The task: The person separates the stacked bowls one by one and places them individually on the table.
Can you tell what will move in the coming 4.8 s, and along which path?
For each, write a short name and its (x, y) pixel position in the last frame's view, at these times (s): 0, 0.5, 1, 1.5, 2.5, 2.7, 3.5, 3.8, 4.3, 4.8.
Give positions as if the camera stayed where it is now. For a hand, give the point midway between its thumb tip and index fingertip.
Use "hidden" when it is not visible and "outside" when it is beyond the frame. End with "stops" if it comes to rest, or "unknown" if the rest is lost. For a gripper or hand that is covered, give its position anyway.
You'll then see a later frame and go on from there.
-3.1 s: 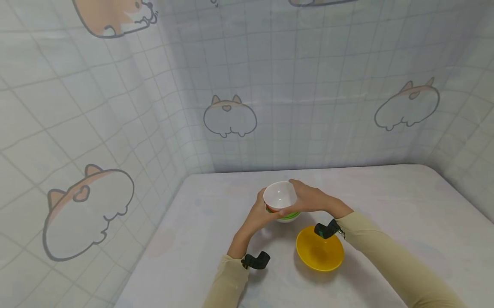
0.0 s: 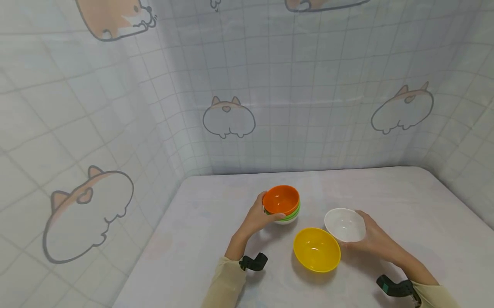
white plastic bowl: (345, 226) (338, 222) (333, 220) (333, 220) (333, 220) (333, 220) (333, 220) (333, 220) (333, 220) hidden
orange plastic bowl: (281, 200) (281, 200) (281, 200) (281, 200) (278, 197) (278, 197) (279, 195) (283, 193) (307, 191) hidden
right hand: (342, 229) (342, 227) (346, 217) (322, 203) (276, 197) (272, 200) (274, 198) (278, 195) (303, 193) unknown

